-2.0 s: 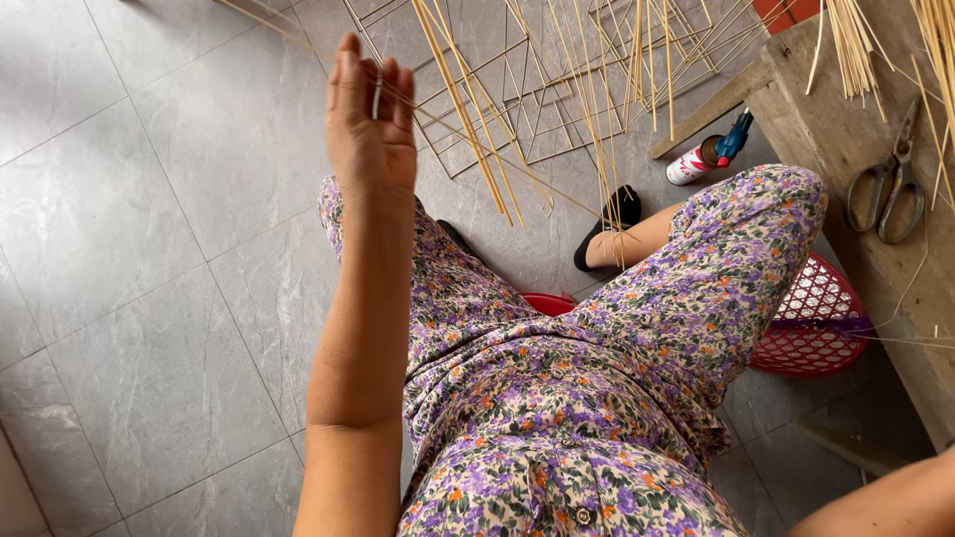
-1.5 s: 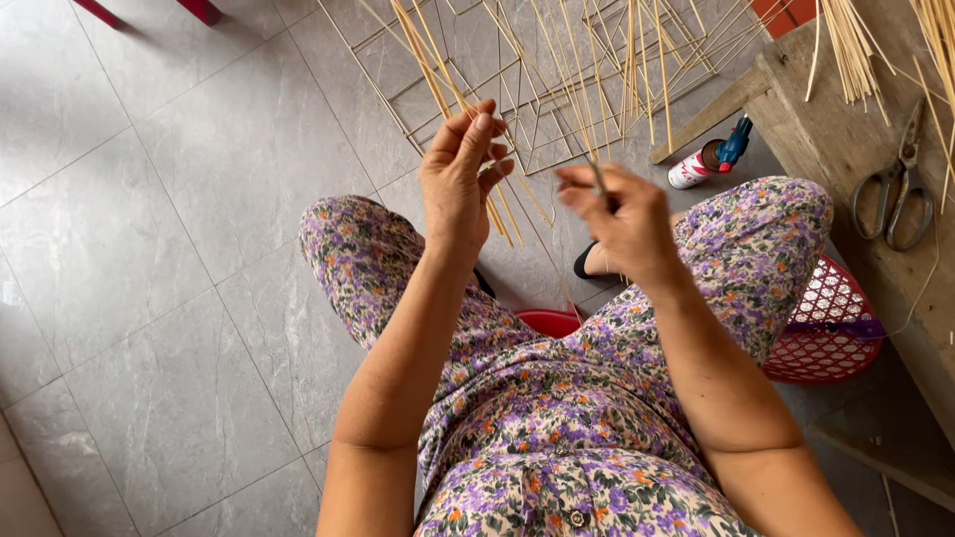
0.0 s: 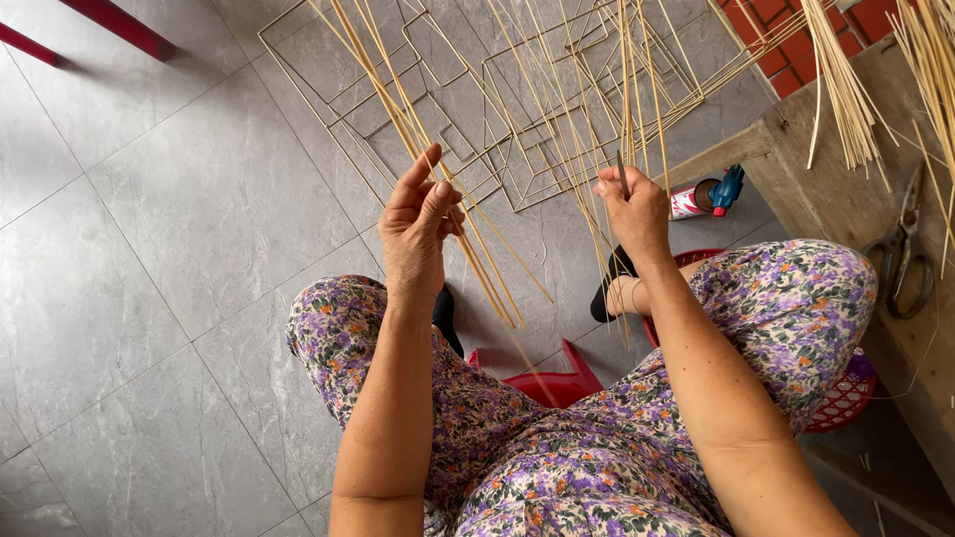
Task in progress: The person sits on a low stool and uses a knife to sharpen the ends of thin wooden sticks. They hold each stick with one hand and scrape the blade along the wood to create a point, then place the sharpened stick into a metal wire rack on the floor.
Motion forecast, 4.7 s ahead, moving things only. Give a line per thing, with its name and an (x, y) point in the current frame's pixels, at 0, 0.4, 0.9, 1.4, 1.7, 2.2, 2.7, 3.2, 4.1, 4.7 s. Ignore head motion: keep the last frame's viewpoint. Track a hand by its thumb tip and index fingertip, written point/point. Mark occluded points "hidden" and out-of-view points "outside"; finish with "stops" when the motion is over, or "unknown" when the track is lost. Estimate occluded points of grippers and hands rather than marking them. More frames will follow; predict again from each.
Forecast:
knife with black handle: (622, 179) (636, 263) (589, 355) (739, 401) (806, 422) (826, 397) (668, 462) (622, 492) outside outside
thin wooden stick: (475, 261) (489, 195) (444, 232) (500, 321) (526, 312) (206, 402) (330, 447) (519, 517) (566, 511) (567, 491)
left hand: (445, 187)/(438, 153) (496, 197)/(494, 175) (411, 194)/(412, 179) (282, 222)/(277, 199) (270, 238)/(247, 206) outside outside (502, 530)/(526, 516) (553, 519)/(572, 503) (537, 490)/(570, 499)
right hand: (605, 181)/(604, 174) (563, 245)/(549, 242) (551, 339)/(537, 347) (720, 433)/(715, 434) (768, 428)/(761, 427) (769, 397)/(754, 384) (708, 446)/(596, 394) (639, 505)/(584, 414) outside/(605, 469) outside/(598, 461)

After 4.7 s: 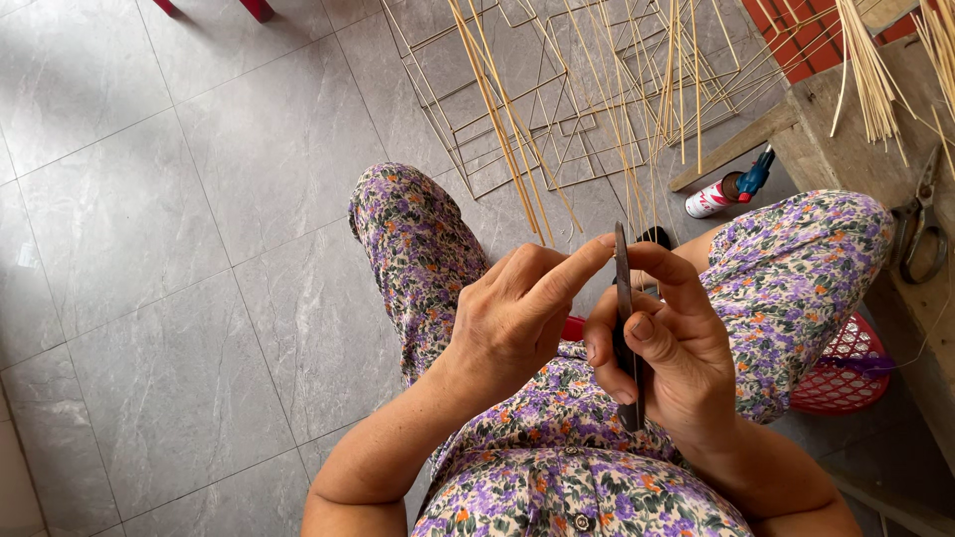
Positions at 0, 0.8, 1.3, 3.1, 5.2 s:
knife with black handle: (627, 325) (626, 312) (620, 309) (520, 266) (795, 166)
thin wooden stick: (597, 261) (593, 247) (589, 249) (465, 241) hidden
left hand: (565, 287)/(604, 235) (567, 278)/(600, 230) (564, 267)/(594, 223) unknown
right hand: (644, 320)/(628, 245) (649, 305)/(627, 234) (640, 294)/(617, 229) (513, 234)/(483, 217) (777, 128)/(755, 125)

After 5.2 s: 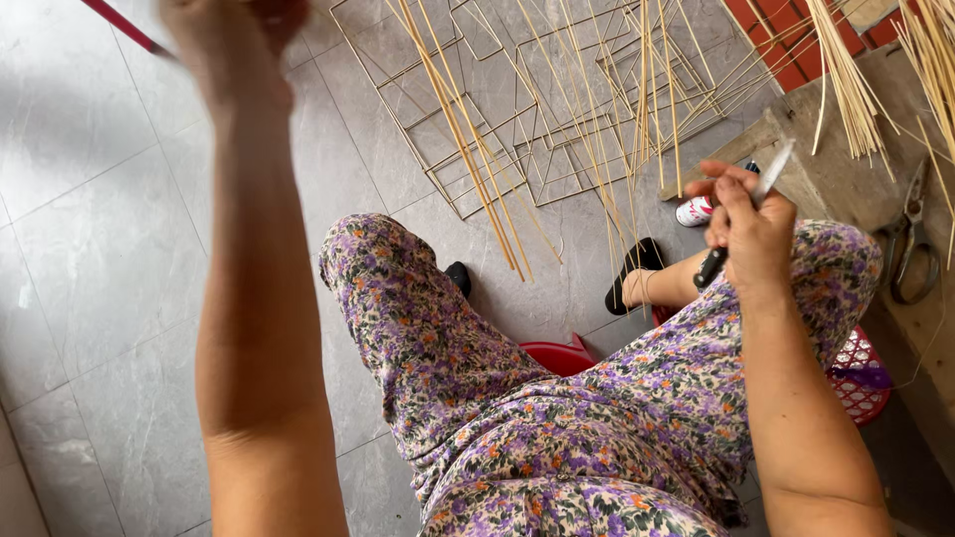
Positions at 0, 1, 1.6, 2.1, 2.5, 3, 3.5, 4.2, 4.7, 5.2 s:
knife with black handle: (746, 209) (622, 127) (615, 124) hidden hidden hidden (589, 215) (573, 319) (539, 356) (576, 367)
thin wooden stick: hidden hidden hidden (432, 131) (440, 127) (439, 125) (417, 136) (444, 311) (417, 386) (398, 435)
left hand: outside (527, 100)/(532, 86) (415, 126)/(413, 113) (452, 131)/(445, 133) (470, 139)/(448, 149) (457, 134)/(451, 146) (417, 144)/(418, 142) (414, 307)/(427, 324) (498, 343)/(499, 320) (507, 347)/(503, 317)
right hand: (724, 174)/(705, 169) (604, 126)/(602, 129) (599, 134)/(607, 121) (538, 184)/(532, 174) (506, 196)/(509, 190) (530, 197)/(526, 195) (561, 211)/(551, 203) (529, 319)/(516, 316) (507, 344)/(503, 355) (590, 367)/(550, 292)

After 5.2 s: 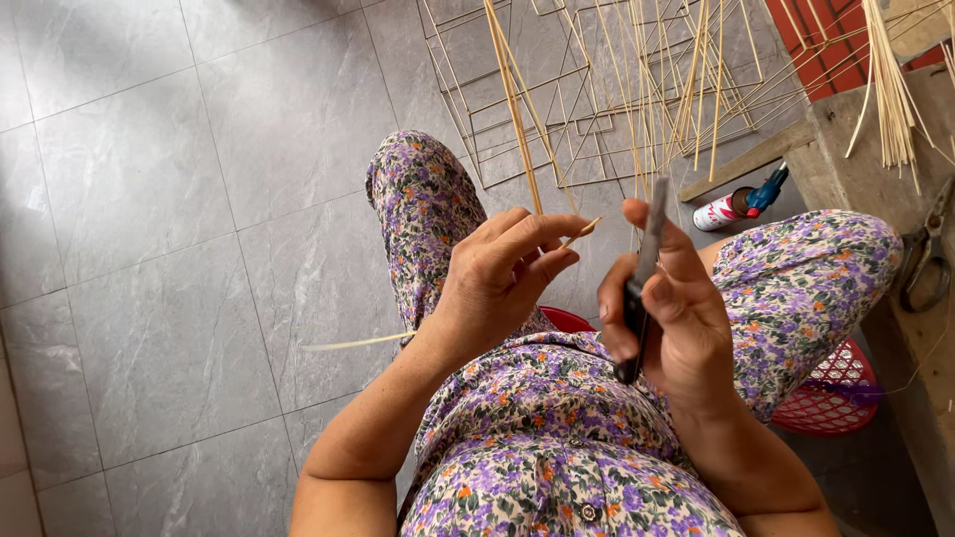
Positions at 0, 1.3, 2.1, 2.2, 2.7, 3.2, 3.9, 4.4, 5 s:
knife with black handle: (642, 283) (622, 311) (609, 291) (607, 289) (629, 273) (629, 265) (390, 241) (532, 244) (631, 206)
thin wooden stick: (455, 316) (454, 317) (447, 327) (446, 329) (501, 280) (552, 230) (401, 200) (531, 168) (618, 187)
left hand: (575, 257)/(583, 221) (554, 250)/(593, 221) (556, 247)/(586, 214) (570, 242)/(582, 215) (561, 251)/(584, 226) (532, 251)/(564, 222) (351, 254)/(378, 253) (477, 298)/(496, 340) (476, 318)/(514, 324)
right hand: (661, 280)/(628, 212) (641, 302)/(613, 233) (630, 276)/(606, 221) (629, 276)/(607, 218) (657, 250)/(631, 193) (656, 241)/(623, 191) (434, 251)/(395, 238) (528, 258)/(513, 191) (621, 217)/(619, 167)

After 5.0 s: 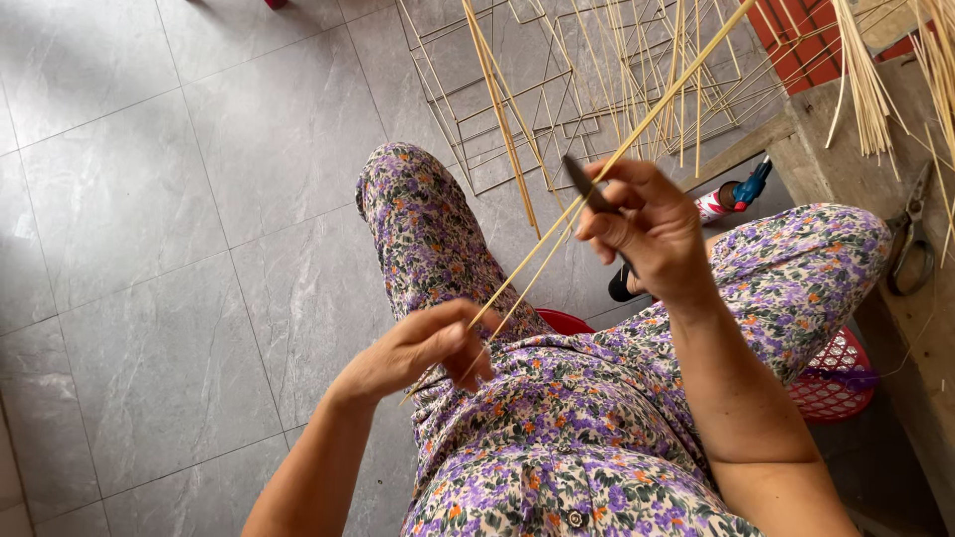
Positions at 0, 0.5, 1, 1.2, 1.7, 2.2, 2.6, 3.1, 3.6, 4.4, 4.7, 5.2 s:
knife with black handle: (604, 209) (612, 217) (638, 211) (581, 237) (664, 196) (727, 162) (748, 176) (721, 142) (746, 128) (659, 160) (659, 162) (708, 179)
thin wooden stick: (589, 191) (578, 222) (584, 237) (551, 244) (581, 238) (582, 238) (489, 265) (361, 270) (158, 277) (494, 158) (490, 162) (567, 208)
thin split wooden strip: hidden hidden hidden hidden hidden hidden (558, 182) (700, 140) (713, 126) (647, 159) (643, 163) hidden
left hand: (459, 328)/(500, 332) (529, 272)/(541, 305) (502, 306)/(517, 333) (535, 252)/(559, 276) (533, 279)/(544, 306) (489, 305)/(496, 331) (479, 277)/(498, 282) (460, 180)/(479, 173) (72, 174)/(79, 152) (481, 194)/(486, 173) (476, 198)/(481, 178) (488, 259)/(493, 246)
right hand: (595, 221)/(590, 172) (600, 226)/(596, 185) (627, 217)/(627, 172) (578, 250)/(571, 210) (656, 190)/(655, 148) (718, 152)/(721, 116) (704, 174)/(721, 146) (696, 136)/(713, 136) (706, 111)/(709, 109) (634, 169)/(637, 165) (635, 169)/(640, 166) (702, 152)/(675, 137)

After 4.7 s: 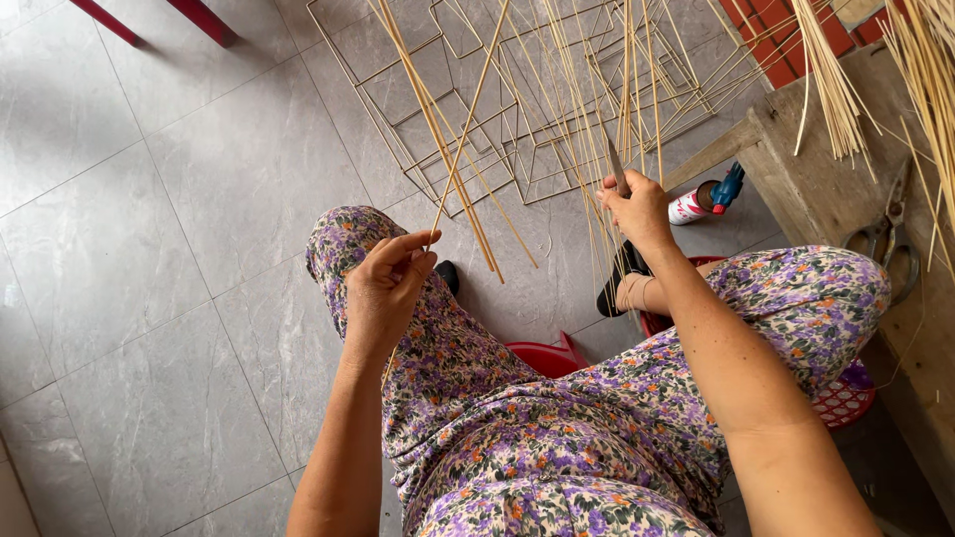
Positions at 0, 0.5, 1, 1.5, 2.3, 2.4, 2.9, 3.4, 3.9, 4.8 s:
knife with black handle: (621, 179) (658, 218) (572, 290) (571, 361) (559, 388) (559, 388) (562, 385) (558, 376) (550, 368) (495, 422)
thin wooden stick: (440, 216) (521, 258) (445, 349) (398, 396) (401, 396) (396, 394) (395, 383) (398, 357) (411, 349) (391, 329)
left hand: (431, 255)/(433, 233) (450, 315)/(454, 299) (519, 298)/(520, 267) (525, 318)/(526, 298) (525, 329)/(524, 308) (525, 327)/(523, 308) (520, 324)/(519, 306) (509, 323)/(519, 303) (510, 320)/(511, 300) (375, 285)/(375, 267)
right hand: (597, 190)/(603, 184) (647, 194)/(620, 176) (537, 290)/(524, 293) (589, 343)/(556, 258) (571, 364)/(538, 306) (573, 363)/(537, 307) (571, 360)/(539, 307) (567, 349)/(538, 304) (563, 336)/(532, 290) (527, 434)/(506, 421)

